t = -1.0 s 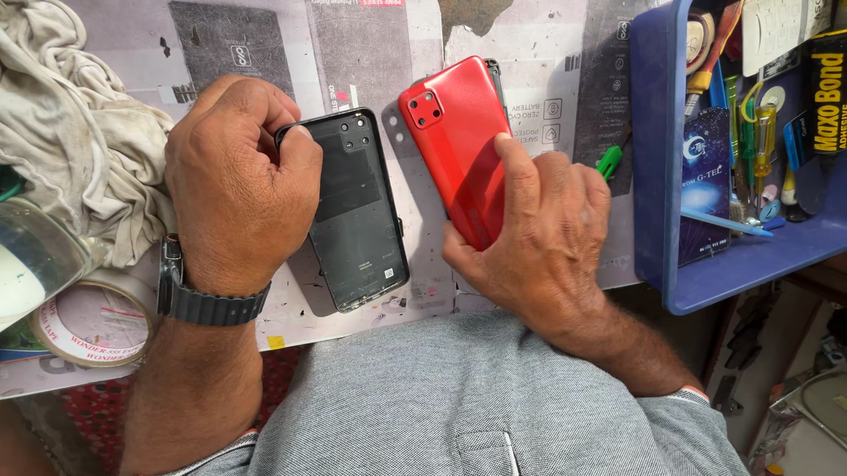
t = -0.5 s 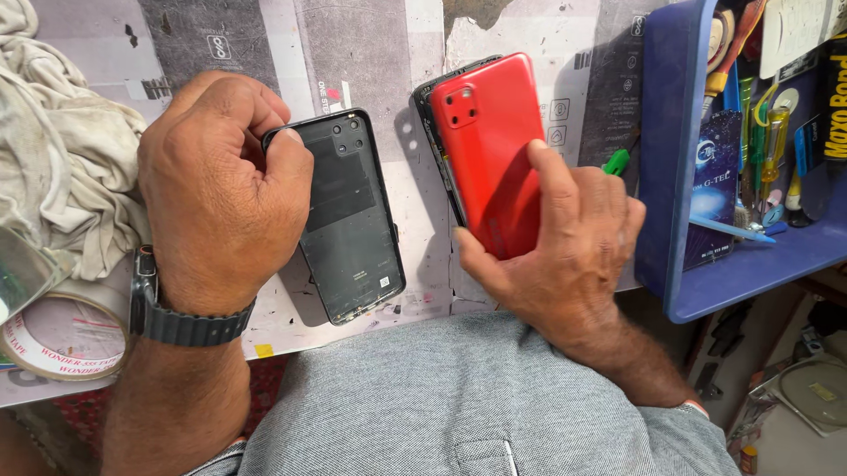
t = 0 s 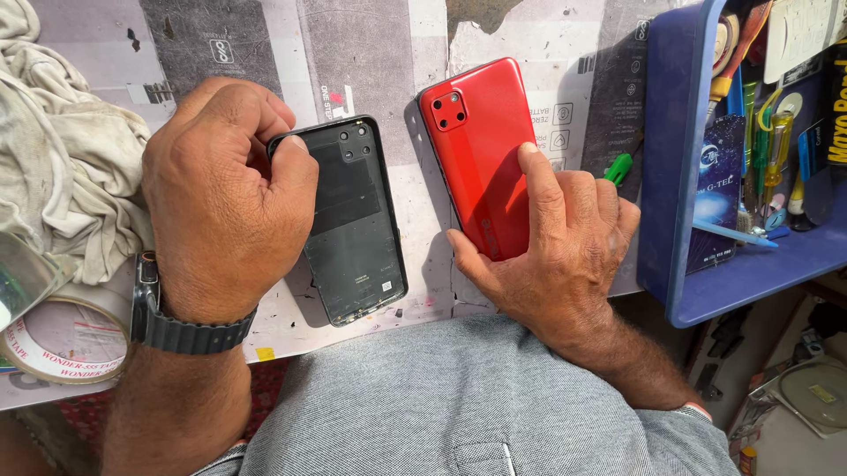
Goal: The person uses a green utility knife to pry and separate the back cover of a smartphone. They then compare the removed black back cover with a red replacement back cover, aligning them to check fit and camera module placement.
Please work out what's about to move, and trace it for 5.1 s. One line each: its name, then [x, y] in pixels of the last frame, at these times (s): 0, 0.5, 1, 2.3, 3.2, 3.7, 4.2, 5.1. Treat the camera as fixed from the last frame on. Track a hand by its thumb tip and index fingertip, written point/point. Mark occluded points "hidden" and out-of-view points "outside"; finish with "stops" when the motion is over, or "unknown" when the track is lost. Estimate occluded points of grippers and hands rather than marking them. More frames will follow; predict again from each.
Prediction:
red phone back cover: [486, 159] [488, 157] [490, 152] [576, 147] [586, 118] [583, 115] [585, 116] [578, 113]
right hand: [458, 241]/[529, 150] [459, 242]/[528, 141] [462, 241]/[527, 137] [540, 270]/[590, 146] [553, 223]/[592, 120] [551, 220]/[589, 115] [560, 225]/[587, 113] [555, 221]/[583, 108]

